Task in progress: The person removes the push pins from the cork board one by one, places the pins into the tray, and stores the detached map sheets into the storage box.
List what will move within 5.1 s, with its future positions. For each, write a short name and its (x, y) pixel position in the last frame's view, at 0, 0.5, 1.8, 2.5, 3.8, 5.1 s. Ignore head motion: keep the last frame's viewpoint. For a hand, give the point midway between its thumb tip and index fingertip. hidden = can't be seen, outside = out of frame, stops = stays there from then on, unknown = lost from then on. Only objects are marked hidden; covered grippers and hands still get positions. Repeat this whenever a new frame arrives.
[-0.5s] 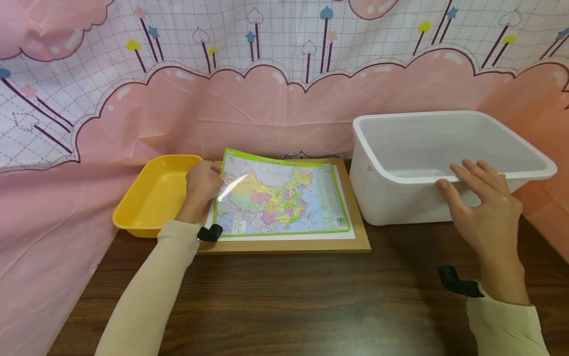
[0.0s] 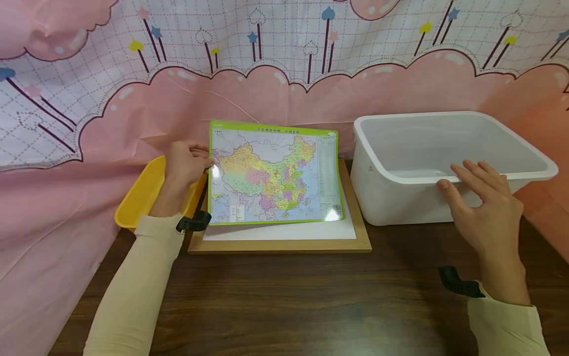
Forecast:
green-bordered China map sheet: (275, 174) (265, 149) (318, 66) (393, 78) (410, 126) (411, 145)
left hand: (219, 156) (205, 132) (237, 54) (318, 54) (375, 91) (366, 121)

